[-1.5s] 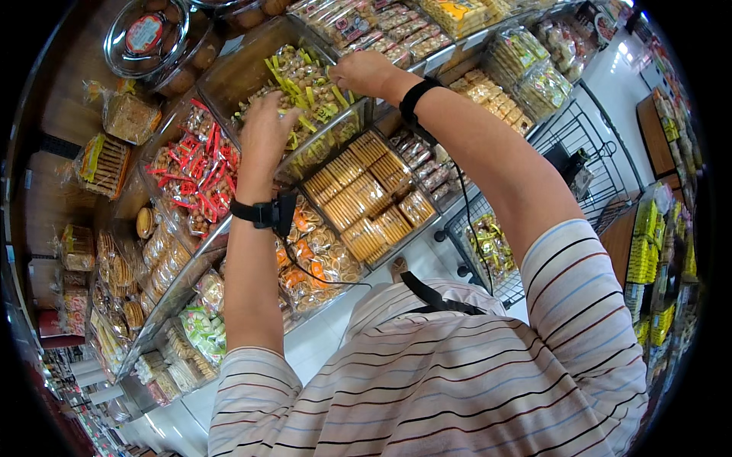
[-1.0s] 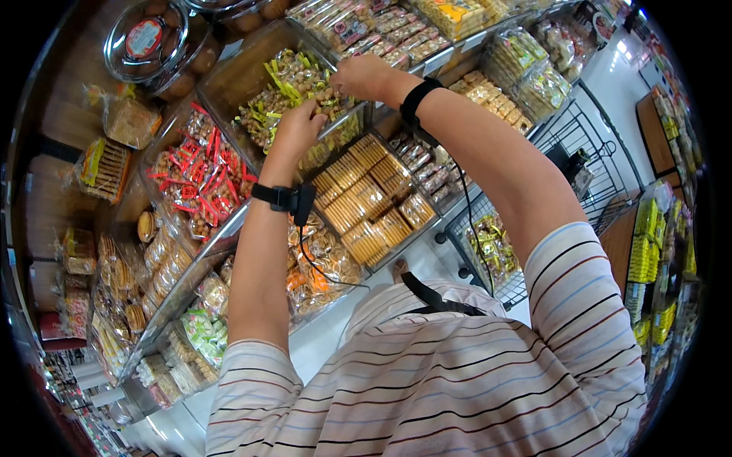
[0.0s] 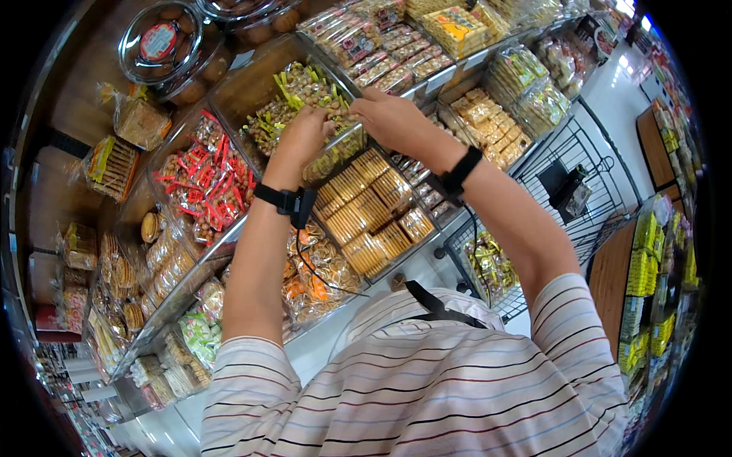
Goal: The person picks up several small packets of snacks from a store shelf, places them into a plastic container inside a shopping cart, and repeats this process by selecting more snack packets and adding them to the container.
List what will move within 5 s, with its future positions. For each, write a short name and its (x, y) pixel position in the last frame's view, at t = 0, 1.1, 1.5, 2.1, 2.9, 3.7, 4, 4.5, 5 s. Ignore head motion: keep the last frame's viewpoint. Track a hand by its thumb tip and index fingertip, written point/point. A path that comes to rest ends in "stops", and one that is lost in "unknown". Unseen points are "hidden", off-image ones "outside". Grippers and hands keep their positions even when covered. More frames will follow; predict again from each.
stack of yellow-edged peanut packets: hidden hidden hidden hidden hidden hidden hidden (487, 251) (537, 271)
left hand: (331, 125)/(324, 113) (258, 102)/(252, 98) (260, 85)/(259, 85) (276, 101)/(270, 100) (542, 114)/(536, 100) (486, 260)/(480, 244) (475, 263)/(466, 255) (488, 254)/(481, 256) (528, 267)/(527, 270)
right hand: (364, 118)/(356, 112) (424, 184)/(417, 181) (438, 191)/(432, 189) (436, 200)/(430, 199) (557, 243)/(550, 238) (549, 306)/(541, 305) (547, 309)/(540, 309) (545, 300)/(537, 300) (546, 278)/(538, 272)

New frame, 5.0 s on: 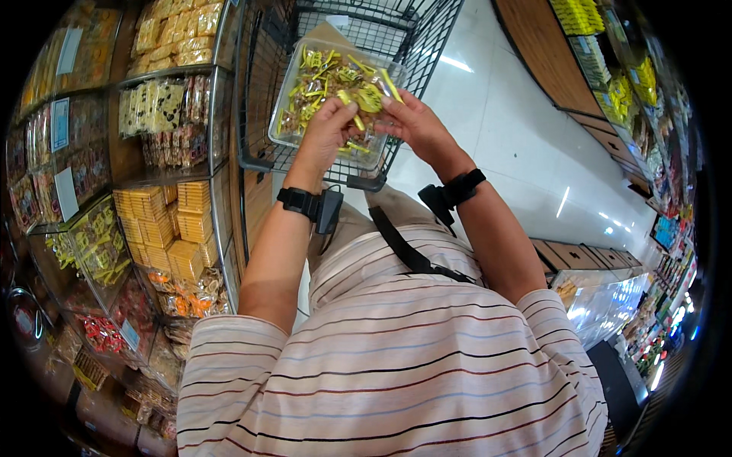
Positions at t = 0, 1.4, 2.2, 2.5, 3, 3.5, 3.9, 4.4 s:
stack of yellow-edged peanut packets: (371, 97) (394, 115) (375, 114) (412, 105) (428, 120) (403, 107) (311, 99) (210, 135)
left hand: (351, 104)/(357, 104) (320, 99)/(313, 84) (351, 130)/(364, 108) (340, 112)/(336, 107) (366, 140)/(350, 135) (335, 104)/(327, 101) (312, 126)/(294, 108) (199, 159)/(177, 141)
right hand: (387, 100)/(379, 94) (407, 101)/(395, 101) (378, 97)/(362, 95) (419, 91)/(406, 89) (436, 108)/(423, 108) (408, 94)/(396, 95) (323, 81)/(314, 85) (227, 85)/(202, 110)

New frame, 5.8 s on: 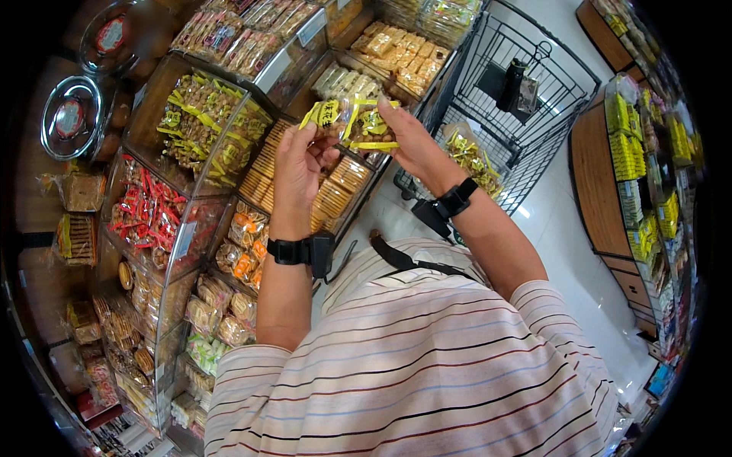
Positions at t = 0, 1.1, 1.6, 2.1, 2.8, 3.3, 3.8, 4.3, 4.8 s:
stack of yellow-edged peanut packets: (371, 123) (345, 123) (329, 121) (277, 121) (172, 120) (184, 118) (185, 118) hidden hidden
left hand: (310, 125)/(316, 121) (332, 135)/(313, 122) (335, 140)/(305, 120) (296, 136)/(266, 117) (178, 130)/(150, 115) (187, 136)/(170, 114) (176, 127)/(167, 113) (187, 130)/(173, 114) (183, 123)/(174, 117)
right hand: (383, 102)/(370, 115) (366, 104)/(348, 110) (359, 88)/(331, 102) (287, 85)/(265, 112) (248, 92)/(244, 114) (267, 96)/(261, 115) (272, 100)/(266, 114) (276, 114)/(273, 121) (294, 116)/(286, 124)

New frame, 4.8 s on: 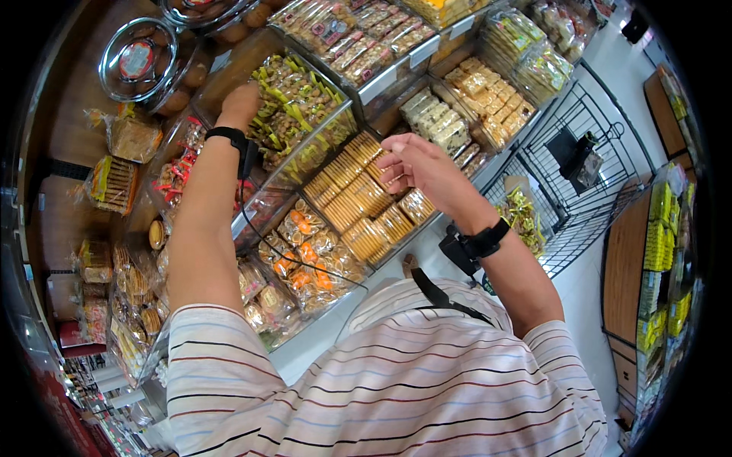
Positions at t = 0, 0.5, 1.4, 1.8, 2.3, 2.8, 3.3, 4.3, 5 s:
stack of yellow-edged peanut packets: hidden hidden hidden hidden (527, 244) (556, 262) (550, 264) (556, 281) (544, 262)
left hand: (261, 102)/(253, 92) (381, 62)/(360, 48) (524, 252)/(529, 242) (529, 249)/(535, 243) (529, 236)/(526, 232) (558, 251)/(557, 234) (551, 268)/(545, 247) (519, 230)/(515, 221) (536, 240)/(534, 240)
right hand: (399, 144)/(385, 147) (573, 447)/(513, 427) (570, 286)/(562, 286) (568, 295)/(561, 295) (561, 274)/(554, 269) (569, 262)/(554, 252) (561, 266)/(551, 260) (560, 281)/(555, 275) (553, 261)/(545, 255)

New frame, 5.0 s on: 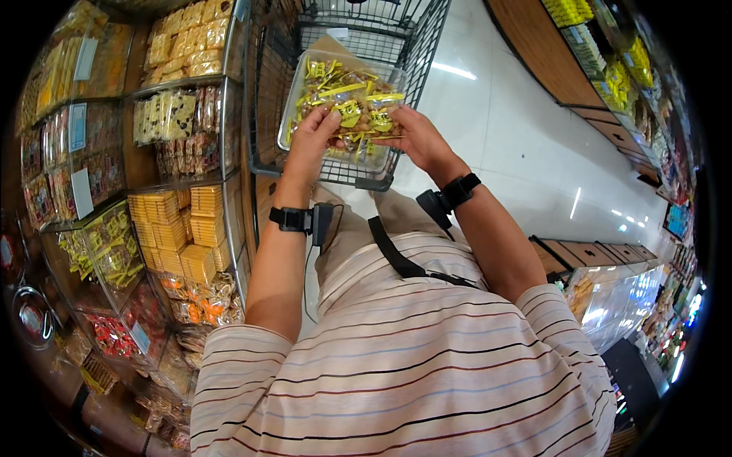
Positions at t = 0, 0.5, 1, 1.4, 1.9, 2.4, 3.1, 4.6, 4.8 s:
stack of yellow-edged peanut packets: (381, 119) (385, 130) (432, 129) (435, 135) (380, 114) (266, 123) (181, 167) (85, 256) (87, 249)
left hand: (336, 113)/(342, 110) (373, 127)/(372, 128) (329, 103)/(323, 105) (326, 100)/(324, 103) (318, 115)/(317, 105) (251, 173)/(242, 166) (171, 190)/(164, 163) (93, 258)/(73, 255) (96, 249)/(75, 247)
right hand: (391, 110)/(379, 108) (381, 125)/(373, 122) (434, 120)/(420, 118) (438, 129)/(425, 126) (384, 96)/(367, 101) (283, 92)/(263, 108) (178, 172)/(176, 156) (80, 239)/(101, 225) (86, 232)/(106, 222)

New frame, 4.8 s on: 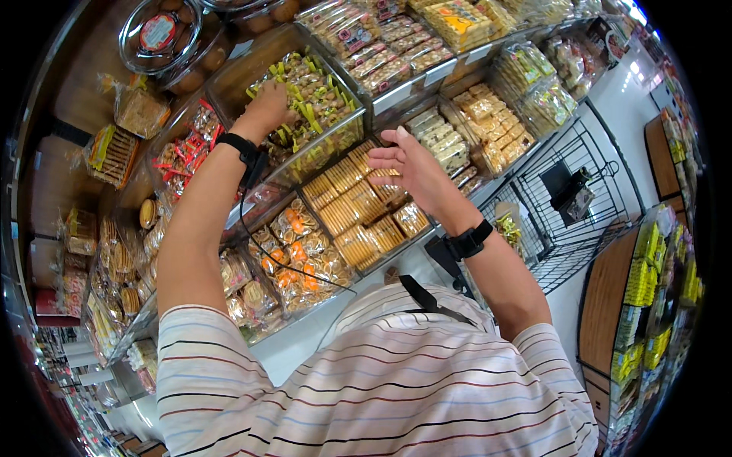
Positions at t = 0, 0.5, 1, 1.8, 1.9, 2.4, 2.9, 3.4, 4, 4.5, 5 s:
yellow-edged peanut packet: hidden hidden hidden hidden hidden hidden hidden hidden (496, 281) (524, 283) (529, 276)
left hand: (293, 117)/(280, 87) (278, 121)/(267, 105) (285, 121)/(273, 90) (281, 113)/(272, 98) (281, 112)/(279, 101) (274, 87)/(263, 81) (537, 200)/(530, 186) (507, 273)/(506, 266) (497, 279)/(500, 278) (532, 270)/(527, 274) (530, 275)/(517, 276)
right hand: (402, 129)/(382, 139) (410, 144)/(392, 152) (416, 157)/(397, 163) (430, 170)/(412, 174) (427, 170)/(409, 176) (469, 174)/(446, 181) (569, 249)/(555, 245) (549, 305)/(537, 304) (542, 316)/(532, 316) (527, 294)/(529, 278) (536, 282)/(528, 273)

